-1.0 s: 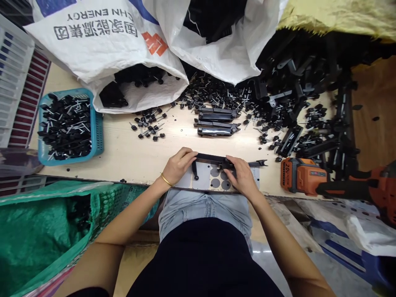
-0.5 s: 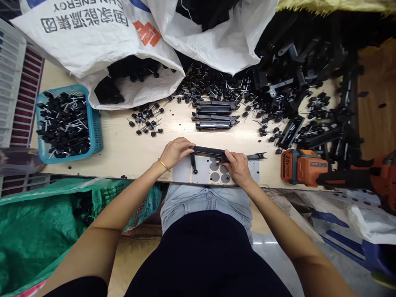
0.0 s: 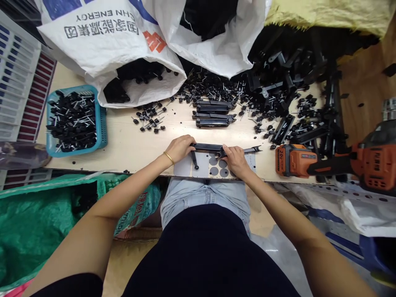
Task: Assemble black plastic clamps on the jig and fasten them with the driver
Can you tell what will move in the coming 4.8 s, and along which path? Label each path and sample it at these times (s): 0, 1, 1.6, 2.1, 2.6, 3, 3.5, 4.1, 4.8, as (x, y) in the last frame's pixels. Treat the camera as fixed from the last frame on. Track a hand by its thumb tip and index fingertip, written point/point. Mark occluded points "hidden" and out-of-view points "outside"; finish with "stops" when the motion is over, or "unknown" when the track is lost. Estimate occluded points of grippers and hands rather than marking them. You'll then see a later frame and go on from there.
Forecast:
black plastic folding clamp: (209, 148) (209, 197) (228, 171) (207, 136) (213, 131) stops
black plastic clamp body: hidden hidden hidden hidden (286, 66) (239, 162) (239, 164) (226, 163) (221, 158)
left hand: (193, 147)/(195, 144) (207, 212)/(207, 187) (236, 175)/(239, 148) (235, 144)/(236, 125) (165, 89)/(160, 76) (156, 70)/(149, 65) (149, 88)/(136, 74) (184, 140)/(183, 138) (191, 157)/(191, 155)
right hand: (222, 156)/(219, 145) (211, 213)/(228, 211) (229, 144)/(223, 139) (255, 88)/(258, 84) (286, 72)/(294, 67) (246, 154)/(244, 154) (230, 157)/(230, 152) (220, 160)/(220, 149) (217, 159)/(217, 149)

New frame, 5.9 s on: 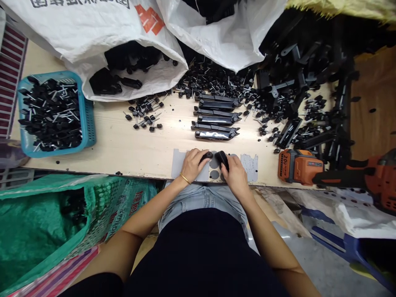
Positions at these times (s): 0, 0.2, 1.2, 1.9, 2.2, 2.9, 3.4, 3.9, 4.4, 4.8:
black plastic clamp body: (223, 162) (220, 159) (219, 159) (219, 160) (219, 158) (218, 158) (226, 166) (213, 162) (216, 171) (213, 176)
short black ball-end arm: (207, 156) (206, 157) (209, 155) (211, 153) (211, 153) (212, 153) (216, 169) (221, 189) (221, 205) (215, 209)
black forked clamp arm: hidden hidden hidden hidden hidden hidden hidden (273, 128) (251, 137) (241, 144)
left hand: (209, 158)/(208, 150) (209, 157)/(208, 150) (211, 156)/(210, 149) (213, 155)/(214, 148) (213, 153)/(215, 147) (212, 153)/(215, 146) (222, 172)/(232, 165) (220, 160)/(218, 158) (222, 174)/(223, 169) (217, 180)/(217, 175)
right hand: (222, 164)/(221, 154) (220, 161)/(219, 151) (216, 162)/(214, 148) (216, 162)/(214, 146) (217, 162)/(215, 145) (217, 161)/(215, 144) (271, 89)/(276, 85) (269, 130)/(269, 126) (241, 140)/(233, 154) (229, 149)/(218, 162)

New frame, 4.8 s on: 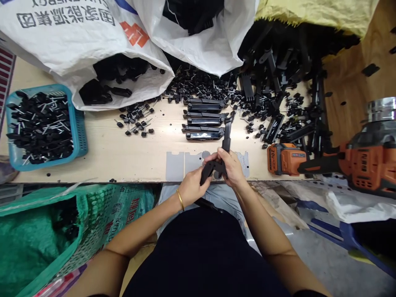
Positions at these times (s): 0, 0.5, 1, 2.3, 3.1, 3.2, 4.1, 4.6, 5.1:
black plastic clamp body: (206, 174) (209, 180) (211, 176) (206, 156) (201, 156) (201, 156) (203, 155) (202, 154) (200, 155)
short black ball-end arm: (209, 205) (216, 212) hidden (188, 172) (187, 167) (187, 167) (186, 167) stops
black forked clamp arm: (226, 140) (234, 151) (238, 152) (236, 159) (230, 160) (230, 160) (235, 160) stops
black-knobbed metal screw: hidden hidden hidden hidden (167, 138) (176, 146) hidden hidden hidden
small black knob fastener: hidden hidden hidden (241, 129) (225, 149) (222, 149) hidden hidden hidden
left hand: (210, 178)/(210, 173) (209, 184)/(210, 177) (210, 182)/(209, 176) (208, 158)/(211, 152) (169, 139)/(166, 134) (177, 145)/(174, 140) (185, 154)/(188, 152) (188, 162)/(185, 148) (190, 161)/(185, 144)
right hand: (217, 146)/(209, 159) (223, 155)/(215, 167) (227, 154)/(222, 166) (237, 130)/(232, 127) (227, 148)/(225, 146) (223, 150)/(222, 148) (216, 165)/(218, 150) (218, 161)/(218, 149) (217, 161)/(216, 150)

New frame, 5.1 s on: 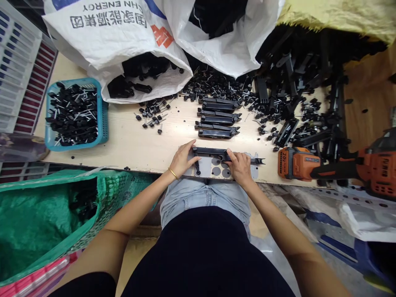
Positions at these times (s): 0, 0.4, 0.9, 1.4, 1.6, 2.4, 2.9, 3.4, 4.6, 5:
black plastic clamp body: (210, 153) (217, 153) (223, 152) (215, 150) (215, 148) (217, 173) (208, 191) (229, 177) hidden hidden
short black ball-end arm: (197, 166) hidden hidden hidden hidden (187, 155) hidden hidden hidden hidden
black forked clamp arm: (246, 160) (258, 164) (258, 168) (251, 164) (251, 163) (230, 180) (221, 193) hidden hidden hidden
left hand: (200, 157)/(197, 140) (205, 172)/(222, 151) (214, 162)/(226, 156) (211, 170)/(215, 167) (212, 168)/(213, 167) (214, 174)/(224, 161) (213, 209)/(216, 185) (233, 185)/(232, 166) (198, 109)/(194, 94) (155, 85)/(151, 83)
right hand: (227, 160)/(226, 149) (229, 161)/(231, 146) (235, 163)/(239, 147) (214, 154)/(204, 145) (215, 153)/(204, 143) (226, 185)/(230, 179) (220, 207)/(227, 215) (232, 144)/(232, 141) (230, 69)/(227, 69) (261, 87)/(265, 85)

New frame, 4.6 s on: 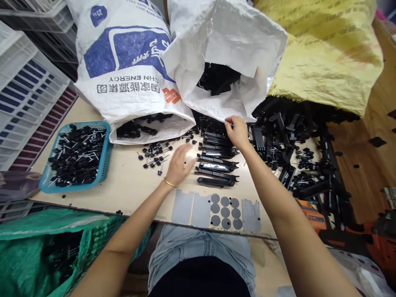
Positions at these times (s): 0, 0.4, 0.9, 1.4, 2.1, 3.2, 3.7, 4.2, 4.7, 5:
black plastic clamp body: (258, 137) (257, 134) (261, 166) (225, 203) (229, 208) (219, 211) stops
short black ball-end arm: (148, 130) (148, 135) (147, 141) (195, 204) (197, 204) (210, 204) stops
left hand: (196, 159)/(194, 145) (159, 128)/(155, 125) (160, 144)/(154, 140) (200, 210)/(201, 199) (202, 206)/(200, 201) (212, 207)/(211, 198) (213, 202)/(215, 195) (216, 204)/(218, 196) stops
right hand: (226, 123)/(224, 122) (254, 137)/(258, 135) (264, 171)/(263, 161) (231, 213)/(227, 199) (231, 211)/(230, 203) (219, 221)/(217, 199) stops

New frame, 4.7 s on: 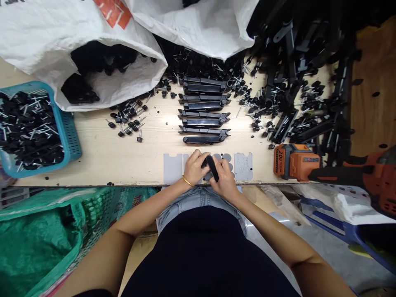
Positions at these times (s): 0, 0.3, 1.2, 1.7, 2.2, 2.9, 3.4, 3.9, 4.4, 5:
black plastic clamp body: (212, 168) (212, 168) (210, 168) (213, 176) (201, 166) (227, 167) (206, 174) (208, 177) (210, 181) (214, 182)
short black ball-end arm: (205, 163) (205, 162) (202, 163) (198, 176) (193, 192) (223, 193) (215, 198) (214, 210) (211, 214) (215, 219)
black forked clamp arm: hidden hidden hidden hidden (272, 100) (241, 127) (242, 137) (234, 142) (229, 148) (245, 156)
left hand: (209, 162)/(210, 154) (208, 162)/(210, 155) (204, 162)/(204, 157) (202, 168)/(210, 154) (207, 169)/(206, 160) (233, 170)/(239, 155) (220, 169)/(218, 163) (221, 180)/(216, 177) (214, 185)/(216, 178) (220, 192)/(222, 182)
right hand: (213, 178)/(211, 156) (213, 177)/(211, 156) (212, 177)/(208, 157) (234, 149)/(230, 141) (284, 110)/(286, 111) (242, 141)/(247, 138) (233, 151)/(237, 151) (219, 158)/(218, 164) (216, 166)/(217, 173) (225, 165)/(226, 176)

